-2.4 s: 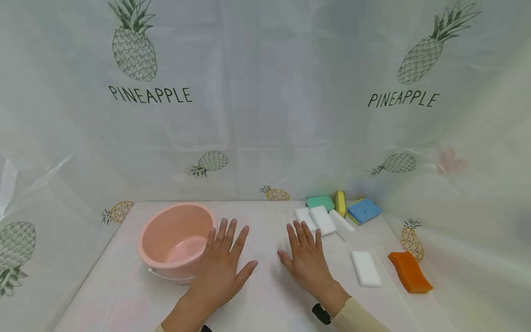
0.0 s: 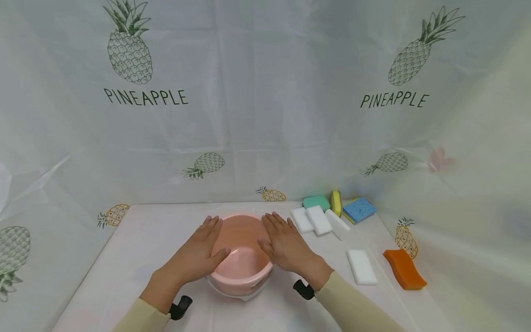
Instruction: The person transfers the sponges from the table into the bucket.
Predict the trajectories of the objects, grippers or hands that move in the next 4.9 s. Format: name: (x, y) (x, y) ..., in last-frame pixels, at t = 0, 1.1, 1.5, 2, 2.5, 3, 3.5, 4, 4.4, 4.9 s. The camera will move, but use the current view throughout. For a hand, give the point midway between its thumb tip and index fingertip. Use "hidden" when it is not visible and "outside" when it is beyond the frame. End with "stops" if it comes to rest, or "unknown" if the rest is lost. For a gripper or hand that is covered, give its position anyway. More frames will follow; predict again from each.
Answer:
pink plastic bucket: (241, 255) (252, 258) stops
white sponge: (362, 267) (362, 267) (362, 267) (362, 267) (362, 267) (362, 267) (358, 262) (357, 261) (349, 252) (330, 238)
right hand: (262, 231) (278, 242) (280, 243) (280, 244) (305, 245) (359, 270) (372, 283) (371, 281) (364, 271) (343, 249)

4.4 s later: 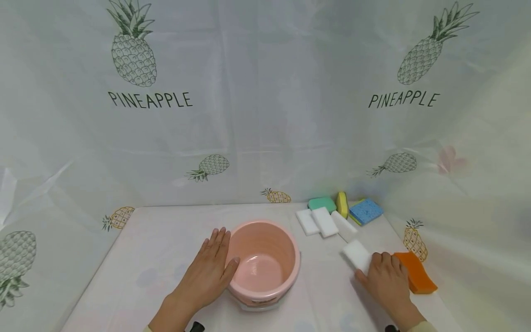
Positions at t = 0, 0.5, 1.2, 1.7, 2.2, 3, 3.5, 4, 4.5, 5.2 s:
white sponge: (358, 256) (338, 242) (307, 217) (267, 231) (257, 249) (252, 259) (256, 269) stops
right hand: (373, 275) (351, 252) (322, 225) (279, 236) (267, 254) (261, 263) (261, 262) (262, 246) (310, 214) (335, 234)

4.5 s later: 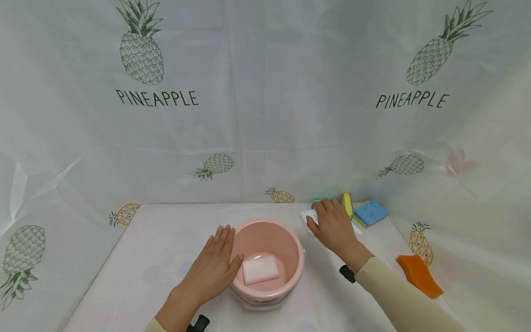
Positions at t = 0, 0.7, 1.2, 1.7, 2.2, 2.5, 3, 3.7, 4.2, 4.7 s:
white sponge: (328, 222) (328, 222) (327, 221) (327, 220) (325, 221) (323, 221) (314, 218) (284, 218) (264, 243) (259, 249)
right hand: (314, 215) (339, 235) (339, 236) (337, 237) (336, 236) (335, 232) (326, 226) (298, 223) (275, 247) (270, 254)

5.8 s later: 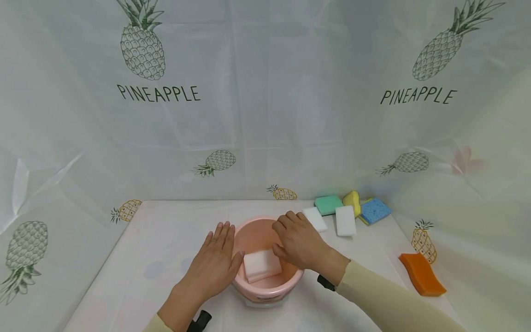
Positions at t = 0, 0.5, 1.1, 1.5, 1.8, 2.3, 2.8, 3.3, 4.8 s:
right hand: (276, 241) (287, 225) (316, 210) (328, 213) (333, 216) (329, 226) (322, 229) stops

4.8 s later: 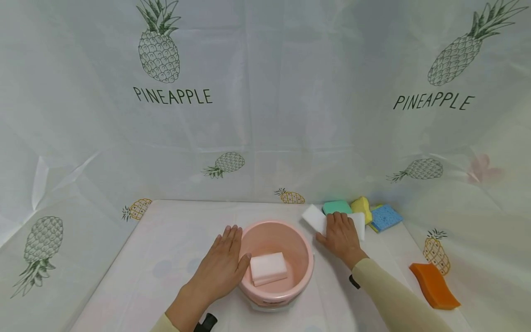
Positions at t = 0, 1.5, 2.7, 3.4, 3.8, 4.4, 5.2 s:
white sponge: (317, 220) (295, 211) (269, 248) (268, 260) stops
right hand: (328, 231) (308, 217) (280, 250) (278, 249) (287, 235) (338, 217) (361, 237)

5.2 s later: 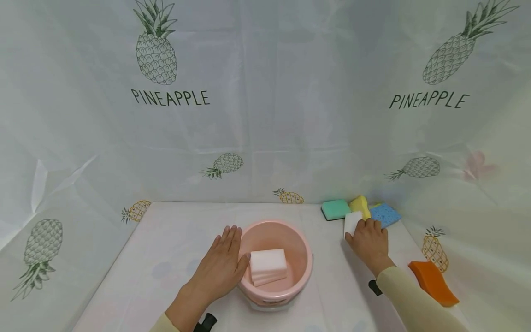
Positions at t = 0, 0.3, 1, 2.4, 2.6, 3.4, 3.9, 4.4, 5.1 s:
white sponge: (352, 224) (343, 223) (335, 219) (345, 225) (344, 222) (330, 221) (320, 219) (306, 211) (278, 234)
right hand: (360, 236) (345, 232) (335, 232) (356, 240) (356, 238) (344, 230) (334, 225) (320, 216) (290, 238)

